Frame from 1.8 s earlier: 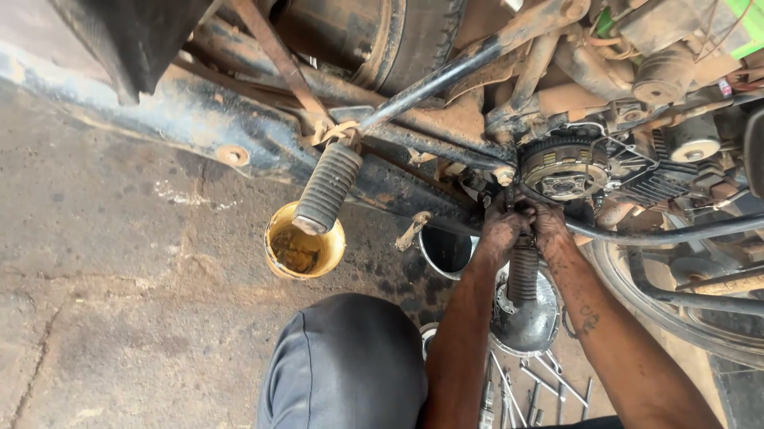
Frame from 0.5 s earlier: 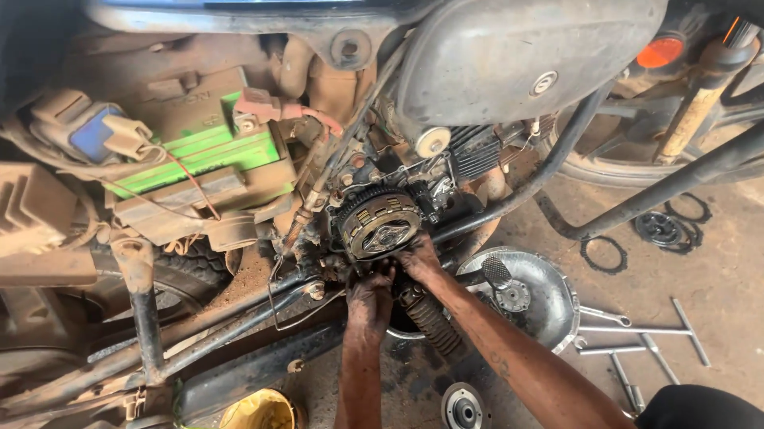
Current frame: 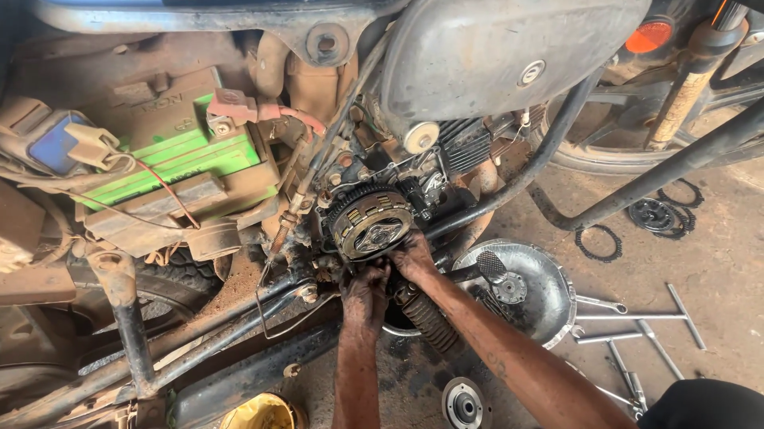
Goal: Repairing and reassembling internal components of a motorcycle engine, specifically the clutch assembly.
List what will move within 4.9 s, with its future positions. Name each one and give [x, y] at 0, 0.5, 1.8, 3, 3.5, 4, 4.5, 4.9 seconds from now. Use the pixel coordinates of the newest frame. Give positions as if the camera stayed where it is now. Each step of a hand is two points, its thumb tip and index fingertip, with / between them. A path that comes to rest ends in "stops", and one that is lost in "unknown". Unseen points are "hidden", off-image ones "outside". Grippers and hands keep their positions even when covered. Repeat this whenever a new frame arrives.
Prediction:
left hand: [377, 271]/[356, 252] [379, 276]/[362, 256] [375, 284]/[355, 260] [363, 281]/[359, 270] [370, 293]/[348, 265] stops
right hand: [384, 248]/[383, 240] [378, 251]/[378, 242] [401, 259]/[397, 235] [389, 258]/[393, 243] [382, 256]/[376, 253] [379, 261]/[384, 244] [380, 270]/[379, 257] [381, 266]/[378, 254]

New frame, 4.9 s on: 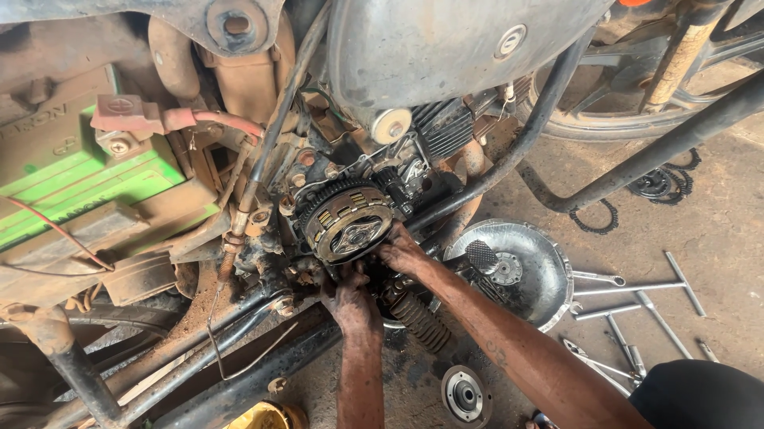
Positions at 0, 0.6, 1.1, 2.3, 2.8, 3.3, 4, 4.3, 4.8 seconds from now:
left hand: [363, 278]/[341, 252] [362, 278]/[345, 258] [359, 274]/[337, 250] [358, 267]/[338, 244] [358, 268]/[340, 246] [358, 267]/[341, 245] [353, 265]/[330, 243] [352, 265]/[333, 243] [345, 264]/[334, 252]
right hand: [376, 245]/[372, 233] [365, 249]/[363, 240] [381, 230]/[377, 226] [385, 238]/[380, 216] [373, 250]/[368, 247] [364, 246]/[366, 229] [371, 241]/[368, 231] [373, 248]/[365, 245] [357, 248]/[364, 227]

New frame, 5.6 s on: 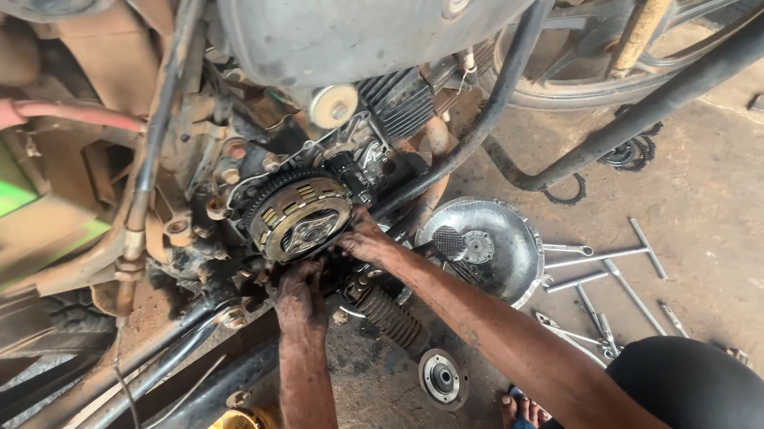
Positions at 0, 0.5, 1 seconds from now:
right hand: [334, 239]/[342, 214] [329, 241]/[339, 215] [339, 260]/[327, 253]

